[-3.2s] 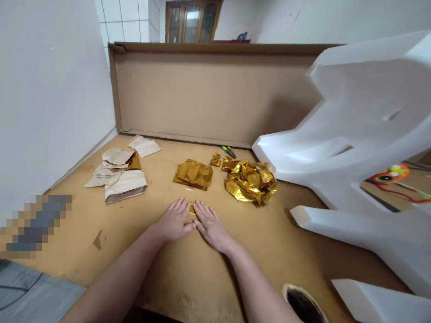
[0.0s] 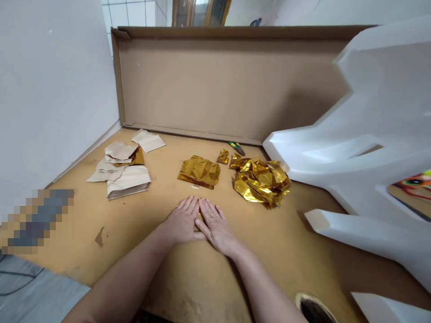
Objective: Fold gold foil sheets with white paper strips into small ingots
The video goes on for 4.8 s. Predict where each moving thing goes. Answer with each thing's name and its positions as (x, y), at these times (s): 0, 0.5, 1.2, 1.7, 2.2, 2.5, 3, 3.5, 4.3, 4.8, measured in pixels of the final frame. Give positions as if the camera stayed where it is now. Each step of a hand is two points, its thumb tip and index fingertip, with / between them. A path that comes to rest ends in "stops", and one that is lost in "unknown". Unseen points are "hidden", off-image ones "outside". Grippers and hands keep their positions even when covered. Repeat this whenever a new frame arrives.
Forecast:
left hand: (208, 232)/(201, 201) (206, 233)/(194, 200) (207, 225)/(198, 202) (202, 226)/(202, 202) (202, 225)/(195, 201) (197, 222)/(190, 199) (191, 215)/(189, 198) (190, 212)/(191, 200) (195, 213)/(199, 202) (197, 221)/(200, 204)

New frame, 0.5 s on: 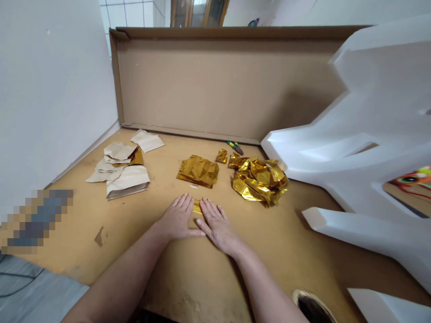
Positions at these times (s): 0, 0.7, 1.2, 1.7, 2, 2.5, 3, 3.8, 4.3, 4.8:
left hand: (205, 232)/(193, 199) (206, 224)/(197, 201) (201, 225)/(200, 201) (201, 224)/(194, 200) (196, 221)/(189, 199) (190, 214)/(188, 198) (189, 211)/(189, 199) (194, 212)/(198, 201) (196, 220)/(198, 203) (195, 219)/(198, 204)

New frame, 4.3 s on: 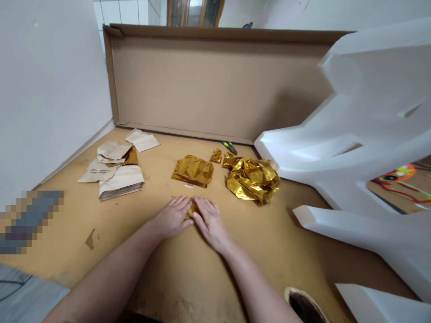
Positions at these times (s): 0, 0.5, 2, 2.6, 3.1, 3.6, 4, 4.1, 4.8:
left hand: (191, 219)/(193, 203) (190, 219)/(192, 203) (184, 214)/(186, 201) (184, 216)/(186, 200) (179, 203)/(185, 200) (190, 218)/(193, 205) (190, 222)/(193, 203) (188, 222)/(192, 203) (191, 223)/(184, 200)
right hand: (192, 212)/(190, 198) (184, 225)/(185, 200) (210, 220)/(202, 211) (197, 215)/(191, 204) (202, 207)/(196, 203) (201, 204)/(195, 201) (184, 216)/(183, 198) (180, 222)/(183, 200) (189, 225)/(192, 204)

